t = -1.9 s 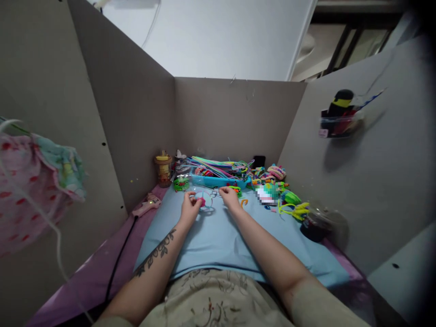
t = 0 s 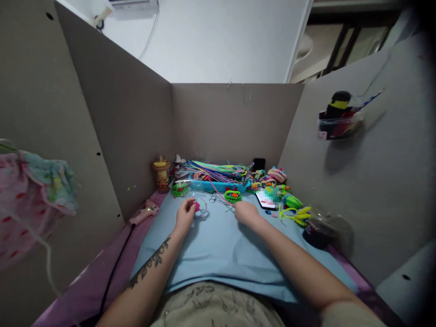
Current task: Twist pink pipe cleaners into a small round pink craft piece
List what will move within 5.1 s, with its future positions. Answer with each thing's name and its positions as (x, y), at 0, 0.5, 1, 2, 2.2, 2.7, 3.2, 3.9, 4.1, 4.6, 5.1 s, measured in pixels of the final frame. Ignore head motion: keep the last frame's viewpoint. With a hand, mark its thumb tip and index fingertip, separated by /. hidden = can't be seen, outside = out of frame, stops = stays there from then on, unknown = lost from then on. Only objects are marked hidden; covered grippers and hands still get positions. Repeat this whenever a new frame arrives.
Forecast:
long pink pipe cleaner: (216, 193) (254, 170) (247, 186) (252, 216) (244, 219) (227, 242) (225, 263) (231, 262) (246, 239) (237, 184) (232, 187)
left hand: (197, 204)/(196, 200) (203, 207)/(199, 201) (204, 211)/(203, 202) (204, 209)/(199, 201) (204, 209)/(200, 202) (204, 210)/(200, 201) (203, 209)/(199, 200) (204, 209)/(200, 203) stops
right hand: (239, 213)/(235, 210) (222, 190)/(223, 193) (214, 202)/(217, 200) (211, 207)/(210, 208) (211, 207)/(210, 209) (208, 211)/(204, 211) (207, 212)/(204, 207) (204, 211)/(207, 208) (204, 211)/(208, 209) (205, 211)/(210, 214) (208, 207)/(211, 212)

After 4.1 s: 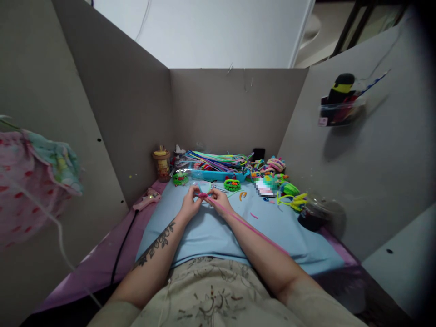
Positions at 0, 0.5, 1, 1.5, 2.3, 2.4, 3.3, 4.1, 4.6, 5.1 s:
long pink pipe cleaner: (244, 223) (236, 172) (231, 175) (225, 189) (231, 179) (231, 178) (220, 192) (218, 187) (218, 192) (217, 195)
right hand: (204, 197)/(208, 196) (205, 197)/(209, 201) (208, 195)/(210, 199) (210, 193)/(210, 194) (214, 188)/(214, 191) (213, 190)/(212, 192) (222, 194)/(218, 192) (225, 185)/(223, 182) (217, 188)/(218, 186) (211, 194)/(215, 193)

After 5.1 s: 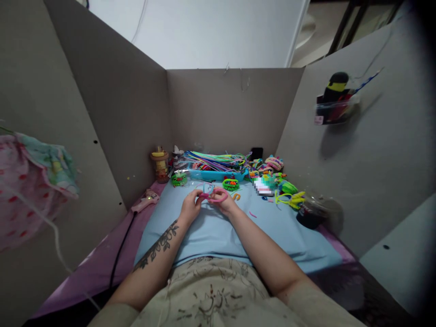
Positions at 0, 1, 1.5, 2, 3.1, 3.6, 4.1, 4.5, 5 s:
small round pink craft piece with pale blue loops: (204, 195) (197, 190) (169, 186) (200, 182) (202, 186) (202, 186) (208, 189) stops
long pink pipe cleaner: (215, 195) (211, 180) (191, 192) (211, 202) (215, 202) (219, 215) (220, 217) (222, 218) (226, 225)
left hand: (203, 197)/(203, 195) (199, 193)/(196, 189) (174, 186)/(169, 187) (205, 185)/(198, 183) (206, 189)/(200, 187) (206, 189)/(201, 187) (210, 194)/(207, 188) stops
right hand: (209, 195)/(213, 193) (205, 201)/(207, 188) (211, 202)/(202, 200) (219, 190)/(215, 185) (215, 195)/(209, 186) (214, 196)/(207, 187) (214, 190)/(213, 190) (214, 191)/(213, 193) (215, 192)/(215, 197)

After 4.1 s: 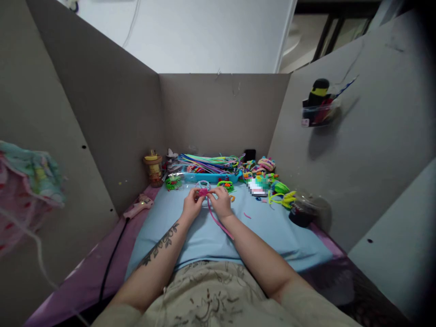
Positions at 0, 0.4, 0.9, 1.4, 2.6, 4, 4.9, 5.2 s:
long pink pipe cleaner: (215, 220) (217, 221) (222, 228) (219, 220) (223, 184) (222, 174) stops

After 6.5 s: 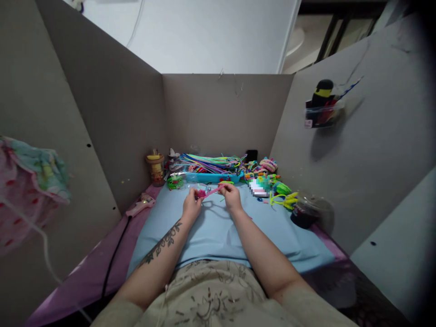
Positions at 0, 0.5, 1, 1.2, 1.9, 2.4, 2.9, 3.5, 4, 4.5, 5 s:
small round pink craft piece with pale blue loops: (201, 193) (204, 194) (204, 194) (202, 192) (179, 186) (200, 190) (204, 192) (204, 192) (205, 194) (199, 191) (203, 194)
long pink pipe cleaner: (216, 190) (214, 192) (215, 189) (213, 184) (190, 203) (206, 212) (212, 215) (215, 217) (225, 216) (221, 206) (223, 179)
left hand: (202, 198)/(200, 195) (205, 199)/(203, 196) (205, 198)/(202, 195) (203, 196)/(199, 193) (184, 187)/(177, 189) (202, 193)/(195, 192) (206, 196)/(200, 194) (206, 197)/(200, 194) (206, 199)/(201, 196) (202, 193)/(197, 192) (205, 195)/(199, 194)
right hand: (220, 187)/(219, 185) (209, 193)/(208, 193) (207, 198)/(207, 191) (209, 198)/(209, 187) (203, 216)/(195, 211) (210, 194)/(208, 194) (210, 194)/(209, 195) (210, 193)/(208, 193) (211, 195)/(209, 197) (209, 197)/(206, 194) (211, 193)/(211, 193)

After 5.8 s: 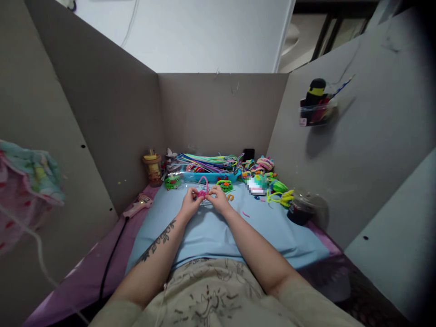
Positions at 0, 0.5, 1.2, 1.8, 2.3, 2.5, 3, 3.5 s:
long pink pipe cleaner: (206, 179) (211, 182) (205, 183) (209, 180) (214, 181) (216, 182) (213, 183) (211, 185)
left hand: (204, 197)/(198, 194) (206, 200)/(201, 197) (202, 196)/(200, 191) (206, 197)/(208, 194) (204, 195)/(205, 194) (204, 195)/(205, 194) (206, 197)/(206, 194) (207, 199)/(202, 190)

